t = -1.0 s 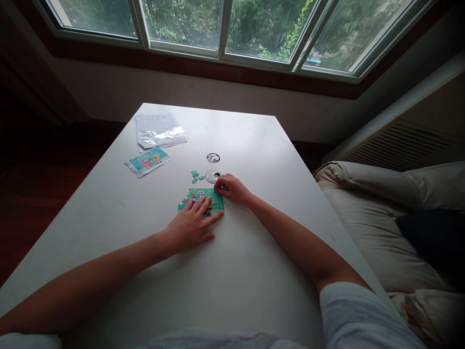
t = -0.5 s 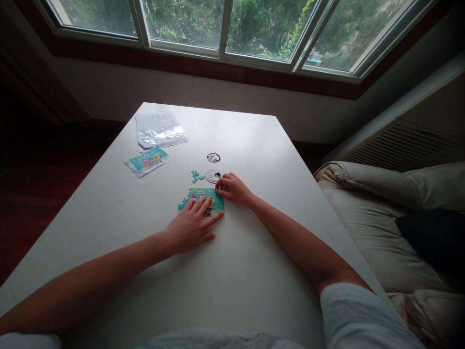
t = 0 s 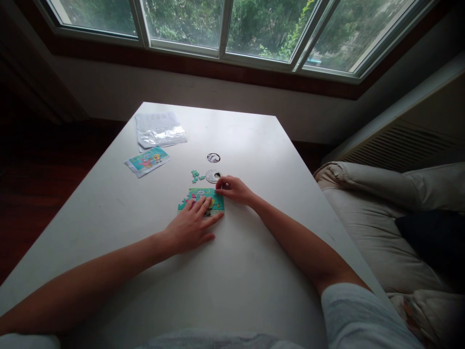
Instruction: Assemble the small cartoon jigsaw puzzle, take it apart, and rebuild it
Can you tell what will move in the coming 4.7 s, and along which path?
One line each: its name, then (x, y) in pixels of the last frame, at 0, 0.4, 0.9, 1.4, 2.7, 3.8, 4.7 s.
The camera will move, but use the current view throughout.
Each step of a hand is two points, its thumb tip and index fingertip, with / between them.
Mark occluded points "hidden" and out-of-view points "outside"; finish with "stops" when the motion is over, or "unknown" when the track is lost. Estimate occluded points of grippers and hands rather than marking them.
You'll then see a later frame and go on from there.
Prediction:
small teal jigsaw piece: (219, 188) (219, 187) (223, 180) (235, 178) stops
small teal jigsaw piece: (197, 177) (197, 177) (197, 177) (197, 175) (217, 182) (220, 186) (221, 186)
left hand: (215, 234)/(223, 214) (215, 234)/(222, 213) (215, 234)/(223, 214) (215, 235)/(223, 214) (214, 220)/(221, 205) (213, 217)/(221, 205) (214, 217)/(222, 205)
right hand: (217, 192)/(218, 191) (218, 187)/(216, 186) (223, 179)/(221, 181) (200, 175)/(196, 173) (218, 182)/(217, 180) (221, 186)/(220, 186) (221, 187)/(222, 187)

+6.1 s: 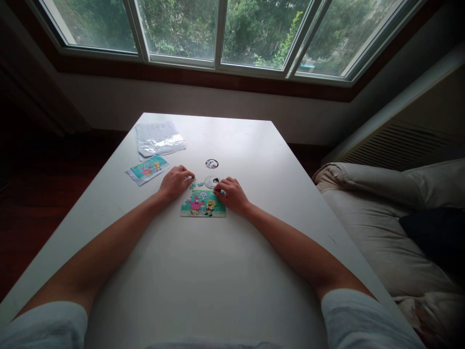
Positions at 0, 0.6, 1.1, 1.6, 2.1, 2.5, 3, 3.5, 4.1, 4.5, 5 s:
partly assembled cartoon jigsaw puzzle: (203, 203) (203, 203) (208, 204) (208, 204) (216, 209) (220, 213) stops
small teal jigsaw piece: (193, 178) (188, 179) (188, 180) (187, 183) (196, 187) (200, 195) (202, 195) (203, 198) (204, 199) hidden hidden
left hand: (192, 179)/(195, 178) (188, 181)/(188, 179) (188, 183)/(190, 180) (187, 186)/(188, 182) (196, 187)/(198, 185) (201, 193)/(200, 194) (202, 195)/(205, 195) (203, 196)/(206, 195) (204, 198)/(206, 197) (203, 196)/(206, 195) (205, 197)/(210, 196)
right hand: (216, 192)/(215, 193) (210, 202)/(208, 192) (216, 200)/(214, 194) (212, 204)/(209, 193) (220, 208)/(215, 198) (224, 211)/(220, 202) stops

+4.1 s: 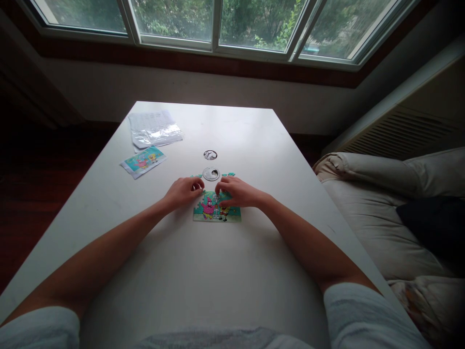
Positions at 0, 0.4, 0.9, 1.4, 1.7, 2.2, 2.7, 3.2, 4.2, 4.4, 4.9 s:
left hand: (202, 191)/(204, 190) (200, 189)/(204, 188) (202, 189)/(208, 189) (200, 190)/(200, 191) (199, 192)/(200, 192) (200, 192)/(202, 191) (201, 193)/(201, 192) (201, 189)/(201, 190) (196, 183)/(200, 183) (191, 180)/(198, 182) (195, 186)/(198, 183)

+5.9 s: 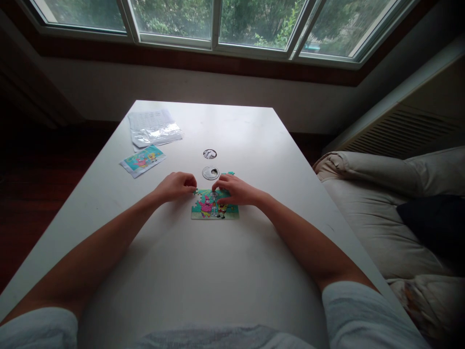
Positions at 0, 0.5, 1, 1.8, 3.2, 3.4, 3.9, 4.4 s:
left hand: (195, 189)/(195, 190) (196, 190)/(194, 190) (196, 190)/(195, 191) (194, 186)/(191, 187) (190, 179)/(195, 174) (189, 180)/(194, 177) (191, 181)/(190, 179) (196, 185)/(202, 181)
right hand: (219, 202)/(214, 192) (219, 202)/(214, 192) (219, 199)/(215, 191) (232, 175)/(230, 173) stops

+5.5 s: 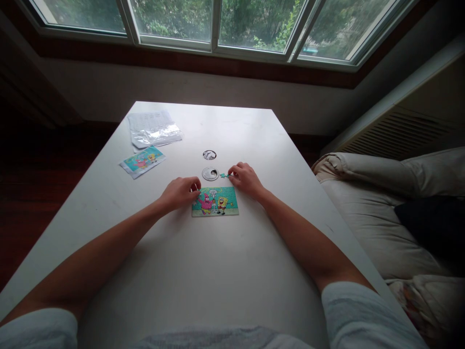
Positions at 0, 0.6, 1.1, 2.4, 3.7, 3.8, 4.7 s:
small teal jigsaw piece: (229, 175) (229, 175) (229, 175) (229, 176) (208, 185) (207, 185) (193, 191)
left hand: (198, 192)/(199, 191) (197, 189)/(198, 190) (195, 197)/(201, 198) (191, 183)/(195, 185) (205, 188)/(203, 187) (205, 188)/(204, 187) (190, 193)/(195, 191)
right hand: (231, 177)/(229, 176) (231, 177)/(229, 176) (231, 177)/(229, 176) (231, 178)/(229, 176) (210, 187)/(212, 184) (210, 187)/(213, 184) (215, 184)/(214, 181)

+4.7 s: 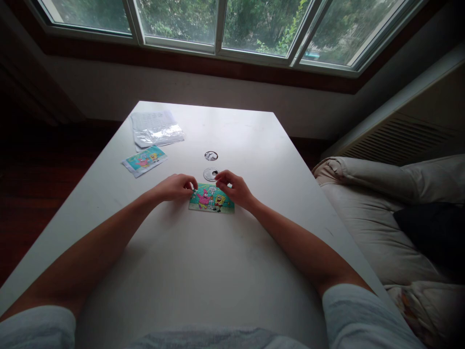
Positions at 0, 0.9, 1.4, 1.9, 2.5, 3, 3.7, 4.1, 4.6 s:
small teal jigsaw piece: hidden hidden (221, 176) (223, 177) (219, 178) (209, 183) (195, 188) stops
left hand: (192, 192)/(197, 191) (193, 193)/(194, 192) (193, 194)/(193, 194) (197, 192)/(196, 192) (200, 183)/(199, 184) (208, 185)/(207, 183) (194, 188)/(192, 186) (193, 191)/(191, 190) (193, 193)/(191, 192)
right hand: (217, 184)/(217, 181) (215, 192)/(211, 190) (224, 177)/(221, 177) (223, 179)/(225, 177) (221, 180)/(220, 179) (212, 184)/(215, 181) (217, 181)/(219, 181) (218, 182)/(219, 182) (216, 185)/(216, 186)

